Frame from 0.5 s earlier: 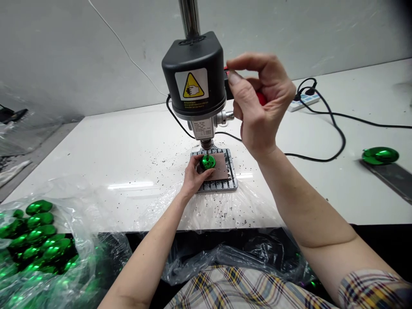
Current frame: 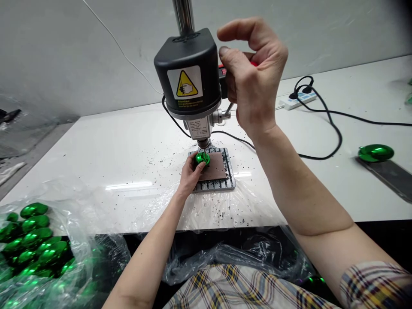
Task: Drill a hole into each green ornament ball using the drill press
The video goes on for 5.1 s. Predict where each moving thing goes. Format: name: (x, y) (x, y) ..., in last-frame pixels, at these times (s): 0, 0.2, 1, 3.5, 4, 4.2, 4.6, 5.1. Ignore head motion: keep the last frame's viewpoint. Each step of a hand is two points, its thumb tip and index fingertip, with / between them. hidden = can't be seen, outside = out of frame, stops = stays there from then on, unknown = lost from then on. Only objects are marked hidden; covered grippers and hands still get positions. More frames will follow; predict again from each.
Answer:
drill press feed lever with red knob: (250, 72) (250, 74) (252, 121) (242, 93) (244, 82) (245, 81) (249, 73) (250, 74)
shiny green ornament ball: hidden hidden hidden (20, 252) (157, 187) (156, 176) (181, 169) (198, 161)
shiny green ornament ball: hidden hidden hidden (39, 247) (170, 189) stops
left hand: (206, 162)/(200, 152) (213, 167)/(205, 154) (215, 169)/(206, 156) (56, 247)/(29, 246) (174, 193)/(167, 183) (150, 168)/(158, 165) (173, 162)/(178, 162) (200, 160)/(194, 155)
right hand: (217, 38)/(217, 44) (214, 26)/(216, 47) (231, 99)/(224, 98) (226, 65)/(219, 50) (226, 66)/(219, 54) (225, 65)/(218, 52) (224, 60)/(218, 53) (218, 52)/(217, 51)

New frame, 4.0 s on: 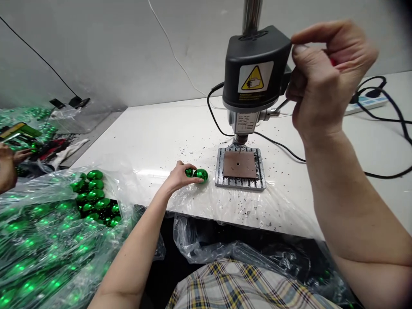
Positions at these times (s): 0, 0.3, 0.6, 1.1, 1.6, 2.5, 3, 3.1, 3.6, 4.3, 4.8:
drill press feed lever with red knob: (315, 73) (319, 71) (325, 64) (325, 65) (327, 64) (316, 125) (299, 141) (301, 142) (318, 70) (319, 67) (323, 65)
shiny green ornament ball: (189, 173) (191, 161) (215, 158) (232, 154) (239, 156) (240, 157) (240, 158) (240, 158) (241, 189) (234, 240) hidden
shiny green ornament ball: (201, 176) (201, 175) (201, 175) (201, 175) (201, 175) (201, 175) (201, 175) (201, 175) (201, 175) (201, 175) (209, 161)
left hand: (203, 180)/(197, 170) (188, 153)/(194, 152) (209, 151)/(213, 152) (234, 154)/(226, 148) (243, 162)/(235, 151) (245, 163)/(236, 151) unknown
right hand: (296, 57)/(297, 44) (297, 56)/(297, 42) (298, 51)/(294, 43) (295, 43)/(293, 41) (299, 45)/(294, 43) (294, 107)/(296, 99) (279, 137)/(283, 130) (284, 132)/(284, 125) (294, 27)/(288, 34) (295, 43)/(294, 40) (298, 42)/(295, 39)

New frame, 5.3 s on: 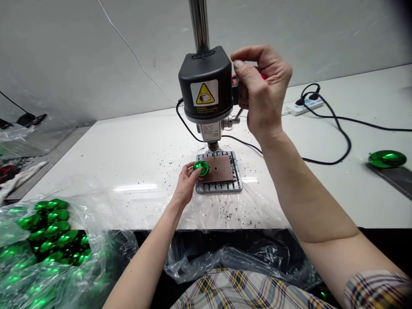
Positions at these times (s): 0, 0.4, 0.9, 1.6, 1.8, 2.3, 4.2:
drill press feed lever with red knob: (259, 83) (260, 82) (261, 81) (261, 131) (259, 141) (250, 152) (255, 91)
shiny green ornament ball: (202, 169) (212, 164) (216, 164) (216, 164) (216, 164) (217, 164) hidden
left hand: (200, 167)/(197, 162) (216, 167)/(209, 158) (221, 168)/(214, 157) (221, 168)/(214, 157) (222, 168)/(214, 157) (222, 168)/(214, 157) (135, 186)/(125, 173)
right hand: (232, 59)/(230, 64) (233, 54)/(232, 62) (231, 53)/(230, 62) (242, 116)/(239, 113) (240, 129)/(239, 125) (236, 145)/(233, 143) (239, 66)/(235, 65)

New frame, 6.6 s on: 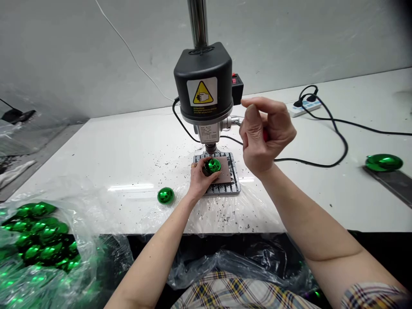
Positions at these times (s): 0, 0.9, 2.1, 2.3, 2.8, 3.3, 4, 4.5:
drill press feed lever with red knob: (263, 134) (259, 86) (261, 83) (263, 82) (262, 83) (263, 84) (264, 130) (259, 149)
shiny green ornament ball: (214, 167) (210, 176) hidden hidden hidden hidden hidden hidden
shiny green ornament ball: (165, 196) (165, 196) (186, 178) (198, 169) (211, 165) stops
left hand: (220, 173)/(211, 159) (221, 185)/(210, 172) (186, 173)/(187, 170) (199, 165)/(197, 166) (215, 169)/(208, 159) (218, 172)/(210, 158) stops
right hand: (246, 115)/(240, 111) (236, 55)/(235, 56) (234, 55)/(232, 60) (234, 50)/(232, 59) (235, 50)/(230, 59) (236, 55)/(233, 61) (241, 110)/(237, 108) (239, 136)/(239, 133)

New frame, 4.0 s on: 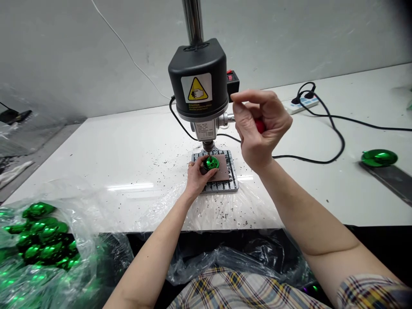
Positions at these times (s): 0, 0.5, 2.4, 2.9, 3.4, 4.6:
drill press feed lever with red knob: (258, 125) (254, 145) hidden hidden (254, 88) (255, 81)
shiny green ornament ball: hidden hidden hidden (26, 227) hidden (195, 163)
shiny green ornament ball: hidden hidden hidden (34, 221) (145, 184) (149, 187)
left hand: (216, 169)/(209, 157) (217, 169)/(209, 157) (45, 223)/(33, 226) (63, 205)/(44, 207) (157, 185)/(155, 173) (198, 165)/(191, 158)
right hand: (235, 106)/(231, 104) (234, 132)/(233, 129) unknown

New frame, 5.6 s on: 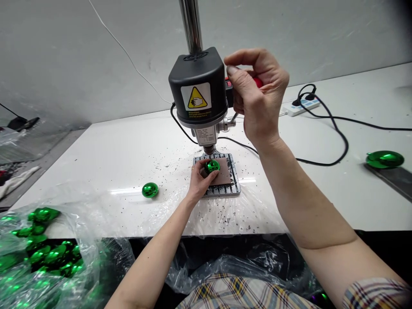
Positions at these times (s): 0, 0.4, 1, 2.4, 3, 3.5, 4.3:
drill press feed lever with red knob: (255, 87) (257, 102) (257, 140) (252, 84) (253, 79) stops
shiny green ornament ball: (150, 191) (150, 191) (150, 191) (144, 200) (196, 168) (210, 165) (216, 168)
left hand: (218, 171)/(209, 162) (218, 172)/(208, 162) (219, 173)/(209, 162) (142, 190)/(140, 190) (194, 164)/(194, 162) (215, 170)/(206, 158) (218, 173)/(210, 161)
right hand: (227, 67)/(226, 69) (236, 81)/(229, 84) (236, 123)/(237, 116) (228, 61)/(224, 62) (224, 43)/(221, 60) (229, 37)/(219, 60) (225, 40)/(221, 57)

